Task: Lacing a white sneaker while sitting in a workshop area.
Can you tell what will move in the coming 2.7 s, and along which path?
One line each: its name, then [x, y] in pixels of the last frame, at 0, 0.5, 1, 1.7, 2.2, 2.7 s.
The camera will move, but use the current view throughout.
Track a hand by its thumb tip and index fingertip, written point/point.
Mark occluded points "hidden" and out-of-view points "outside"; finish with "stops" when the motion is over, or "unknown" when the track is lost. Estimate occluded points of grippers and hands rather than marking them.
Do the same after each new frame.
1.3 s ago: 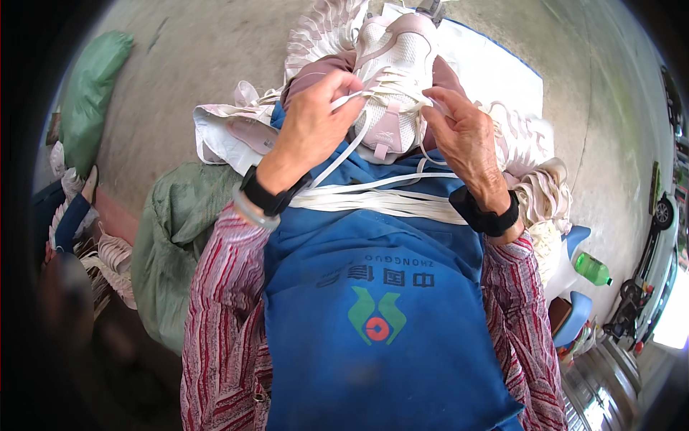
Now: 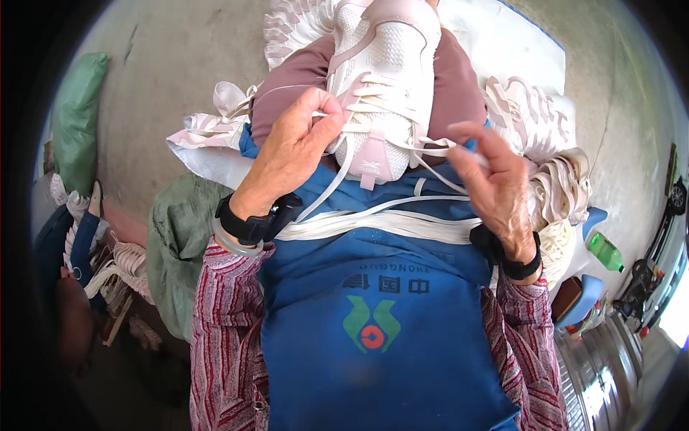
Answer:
left hand: [344, 118]/[337, 122] [348, 113]/[343, 118] [299, 144]/[309, 137] [284, 145]/[302, 142] [319, 120]/[319, 123] [360, 140]/[352, 121]
right hand: [451, 154]/[451, 148] [431, 135]/[437, 137] [415, 121]/[419, 113] [439, 114]/[441, 108] [438, 123]/[440, 117] [437, 116]/[445, 120]

